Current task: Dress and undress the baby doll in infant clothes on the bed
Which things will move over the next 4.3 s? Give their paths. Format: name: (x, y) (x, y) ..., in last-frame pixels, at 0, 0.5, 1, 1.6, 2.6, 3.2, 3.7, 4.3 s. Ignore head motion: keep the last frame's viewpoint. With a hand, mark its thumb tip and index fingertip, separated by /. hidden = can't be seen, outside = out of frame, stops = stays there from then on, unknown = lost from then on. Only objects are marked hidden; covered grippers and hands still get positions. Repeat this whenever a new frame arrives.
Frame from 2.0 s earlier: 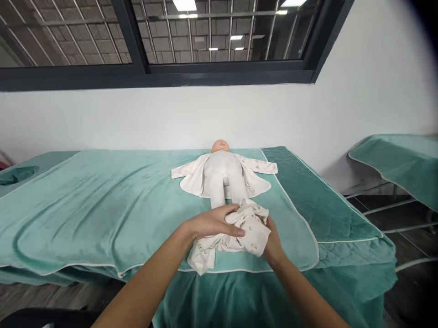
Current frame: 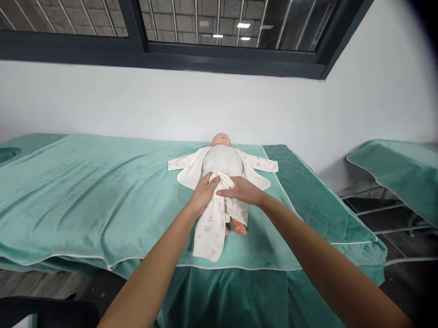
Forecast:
white printed baby pants: (219, 210) (224, 208) (228, 213) (235, 227) (225, 235) (226, 224) (221, 210) (219, 210)
left hand: (221, 177)/(223, 179) (226, 182)/(225, 181) (222, 194)/(223, 194) (227, 225)/(230, 222) (213, 234)/(214, 230) (215, 219)/(213, 222) (201, 188)/(206, 183) (203, 191)/(202, 185)
right hand: (219, 193)/(217, 190) (229, 182)/(225, 180) (227, 193)/(224, 192) (226, 203)/(224, 203) (224, 216)/(225, 211) (230, 206)/(231, 205) (224, 192)/(226, 192) (217, 203)/(224, 197)

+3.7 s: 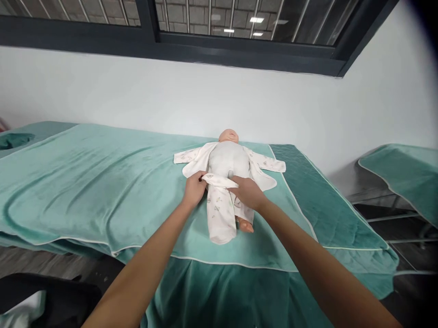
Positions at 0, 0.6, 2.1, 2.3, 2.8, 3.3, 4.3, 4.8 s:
white printed baby pants: (224, 206) (222, 206) (225, 201) (225, 202) (228, 199) (227, 198) (227, 194) (227, 194)
left hand: (205, 182)/(211, 177) (207, 185)/(206, 179) (204, 188)/(208, 188) (204, 184)/(208, 184) (207, 185)/(210, 183) (215, 174)/(215, 174) (217, 160)/(214, 163) (212, 162)/(208, 165)
right hand: (228, 187)/(231, 188) (221, 198)/(228, 193) (235, 188)/(236, 189) (238, 192)/(244, 191) (240, 170)/(245, 173) (237, 172)/(240, 174) (237, 173)/(238, 176) (242, 175)/(242, 178)

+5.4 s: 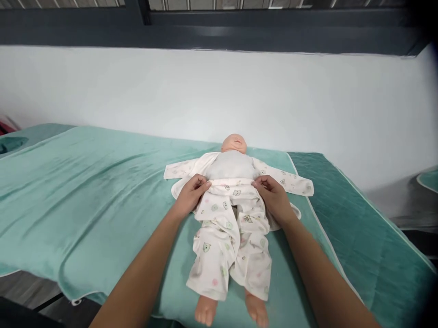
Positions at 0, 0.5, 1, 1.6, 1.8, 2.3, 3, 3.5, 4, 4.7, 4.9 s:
left hand: (211, 183)/(206, 188) (209, 194)/(210, 190) (208, 190)/(204, 192) (210, 185)/(208, 187) (211, 186)/(208, 186) (214, 185)/(219, 174) (209, 188)/(208, 191) (208, 197)/(207, 194) (207, 185)/(206, 181) (213, 188)/(214, 174) (211, 183)/(212, 176)
right hand: (253, 184)/(254, 187) (258, 202)/(259, 194) (259, 193)/(260, 188) (253, 189)/(250, 172) (253, 188)/(251, 171) (251, 188)/(246, 173) (257, 189)/(260, 199) (255, 198)/(259, 200) (254, 190)/(256, 189) (252, 188)/(253, 179) (254, 186)/(255, 180)

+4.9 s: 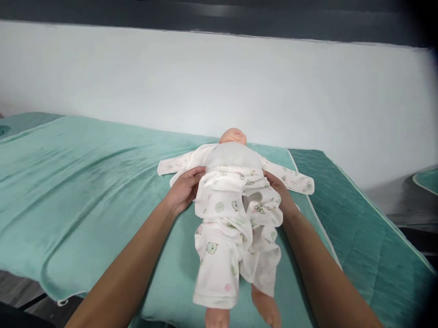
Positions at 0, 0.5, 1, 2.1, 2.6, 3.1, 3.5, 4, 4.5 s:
white printed baby pants: (237, 228) (234, 224) (229, 223) (226, 226) (226, 227) (227, 227) stops
left hand: (208, 179)/(209, 171) (209, 190)/(205, 175) (211, 189)/(212, 169) (198, 177)/(199, 167) (206, 188)/(205, 182) (205, 188)/(207, 181) (205, 187)/(207, 181) (205, 185)/(205, 183) (205, 185)/(201, 185)
right hand: (254, 182)/(255, 176) (250, 188)/(254, 179) (248, 192)/(255, 180) (248, 190)/(253, 178) (247, 190)/(248, 171) (246, 189)/(249, 166) (246, 191)/(260, 161) (244, 196)/(250, 163) (252, 191)/(254, 185)

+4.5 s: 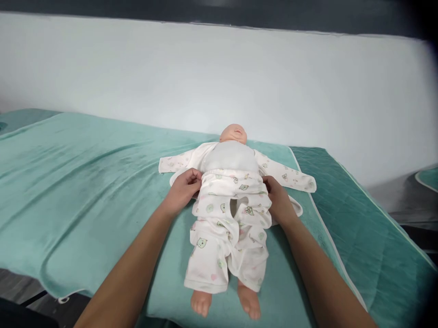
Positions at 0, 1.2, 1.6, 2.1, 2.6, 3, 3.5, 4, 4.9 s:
white printed baby pants: (231, 224) (229, 221) (227, 223) (224, 227) (224, 215) (225, 211) stops
left hand: (206, 183)/(202, 182) (214, 176)/(216, 172) (205, 168)/(205, 166) (219, 177)/(217, 174) (216, 153)/(210, 157) (216, 156)/(214, 157) (216, 158)/(213, 159) (215, 149)/(210, 152) (217, 147)/(217, 153)
right hand: (254, 189)/(256, 183) (256, 182)/(251, 176) (265, 179)/(265, 176) (243, 183)/(250, 178) (242, 158)/(250, 164) (247, 157)/(252, 161) (242, 160)/(247, 161) (244, 154)/(249, 161) (245, 150)/(244, 158)

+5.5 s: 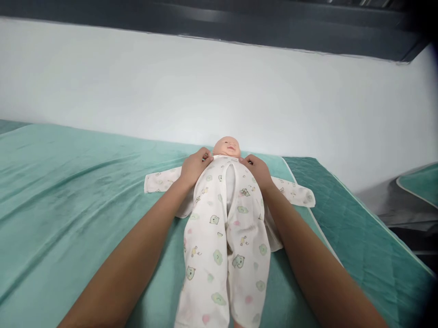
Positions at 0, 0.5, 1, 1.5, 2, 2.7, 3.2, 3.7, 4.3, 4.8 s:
white printed baby pants: (227, 232) (225, 242) (224, 236) (224, 236) (224, 236) (223, 235) (227, 238) (229, 248) (226, 230) (225, 233)
white printed baby shirt: (172, 179) (172, 179) (187, 182) (181, 193) (185, 187) stops
left hand: (212, 158)/(213, 159) (205, 176)/(213, 164) (181, 189)/(176, 187) (152, 185)/(150, 189) (168, 198)/(169, 192) (201, 233)/(203, 231) (198, 236)/(197, 248) (192, 230)/(191, 243) (214, 163)/(212, 166) (216, 162)/(211, 168)
right hand: (241, 159)/(243, 167) (252, 182)/(243, 171) (266, 198)/(269, 194) (295, 190)/(290, 191) (273, 205)/(265, 192) (263, 243)/(258, 243) (267, 260)/(261, 264) (273, 260)/(269, 267) (242, 167)/(241, 169) (243, 168)/(244, 173)

